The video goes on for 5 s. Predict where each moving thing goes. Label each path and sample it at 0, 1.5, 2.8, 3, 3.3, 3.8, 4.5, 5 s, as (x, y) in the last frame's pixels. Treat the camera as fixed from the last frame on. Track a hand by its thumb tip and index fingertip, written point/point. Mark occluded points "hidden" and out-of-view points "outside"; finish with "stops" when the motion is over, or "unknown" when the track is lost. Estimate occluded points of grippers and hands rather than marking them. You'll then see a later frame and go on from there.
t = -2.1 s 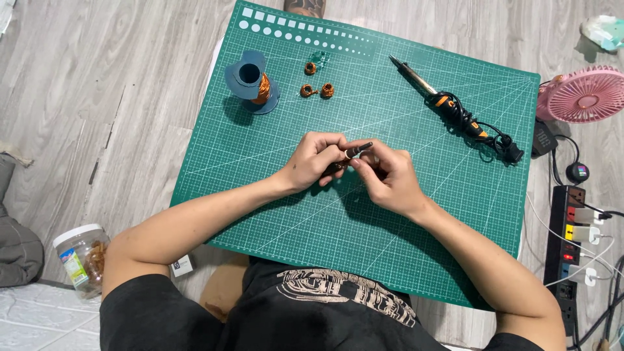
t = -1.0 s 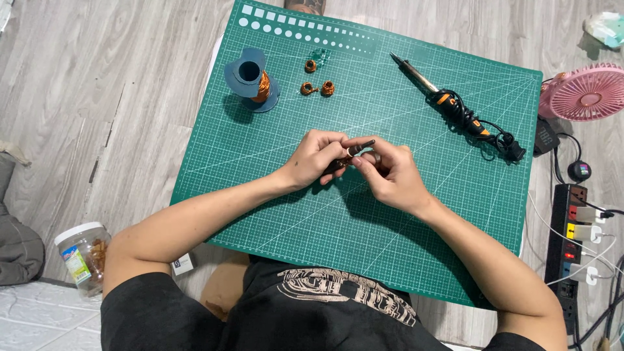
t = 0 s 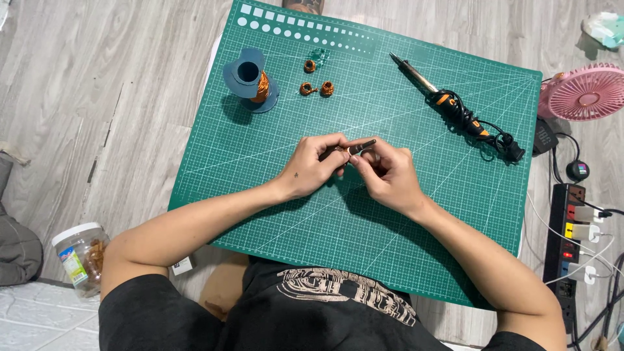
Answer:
dark-handled stepped winding mandrel: (346, 150) (352, 142) (350, 142) (350, 143) (353, 142) (355, 142) stops
thin curly length of copper wire: (350, 166) (373, 185) (377, 200) stops
left hand: (347, 153)/(352, 162) (357, 152)/(358, 133) (357, 152)/(354, 135) (356, 151)/(356, 136) (358, 155)/(355, 137) (356, 153)/(361, 137) (357, 155)/(365, 131) (356, 151)/(365, 136)
right hand: (353, 156)/(345, 145) (368, 140)/(361, 137) (365, 142)/(361, 136) (365, 143)/(357, 130) (369, 143)/(360, 132) (370, 138)/(361, 127) stops

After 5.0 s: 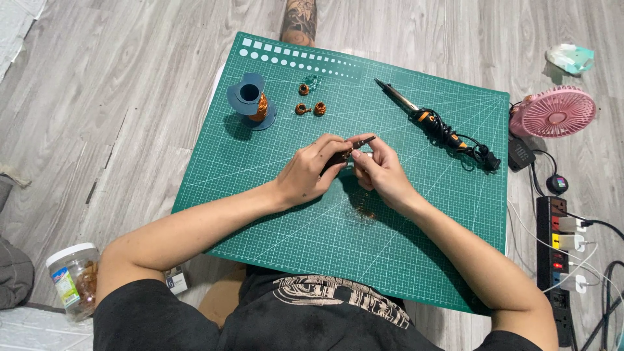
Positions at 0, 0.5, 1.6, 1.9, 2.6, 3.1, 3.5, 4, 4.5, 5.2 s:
thin curly length of copper wire: (363, 207) (367, 206) (374, 211) (376, 215) stops

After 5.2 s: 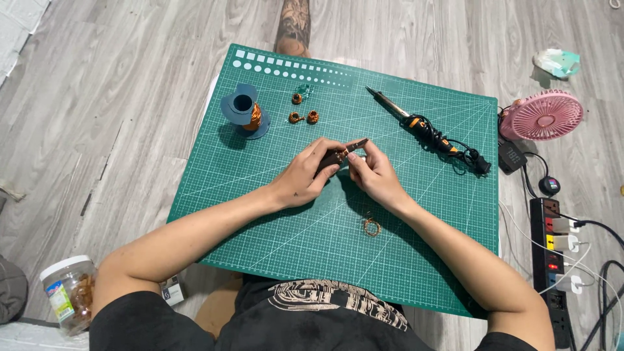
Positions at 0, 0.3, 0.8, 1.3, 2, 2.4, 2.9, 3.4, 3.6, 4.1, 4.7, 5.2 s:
thin curly length of copper wire: (370, 219) (370, 220) (370, 219) (369, 219) (369, 219) (376, 221) (374, 219) (370, 217) (371, 216) (380, 213) (374, 214) (375, 216)

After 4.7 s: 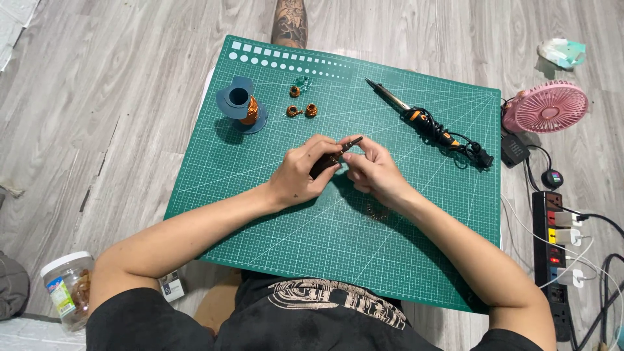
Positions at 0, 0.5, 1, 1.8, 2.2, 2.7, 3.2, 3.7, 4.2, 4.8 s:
left hand: (338, 163)/(341, 150) (335, 161)/(342, 145) (336, 163)/(341, 147) (339, 162)/(342, 144) (338, 161)/(343, 143) (341, 160)/(344, 148) (341, 163)/(336, 154) (339, 167)/(334, 154) (339, 165)/(339, 156) (337, 160)/(332, 160)

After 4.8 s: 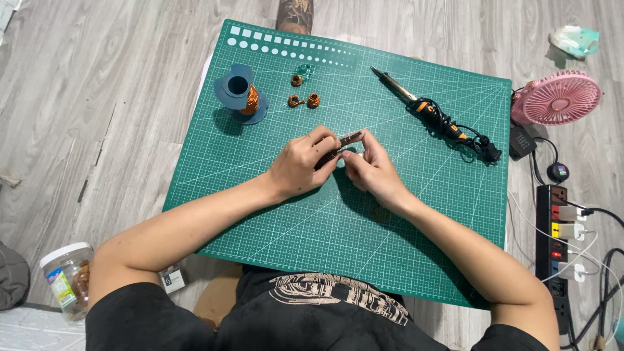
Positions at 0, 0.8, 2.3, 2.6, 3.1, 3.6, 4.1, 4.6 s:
thin curly length of copper wire: (380, 212) (380, 209) (381, 207) (381, 207) (378, 209) (374, 210) (365, 208) (365, 207)
left hand: (338, 153)/(334, 153) (335, 160)/(336, 148) (340, 155)/(345, 140) (342, 154)/(345, 139) (344, 164)/(348, 139) (340, 153)/(347, 139) stops

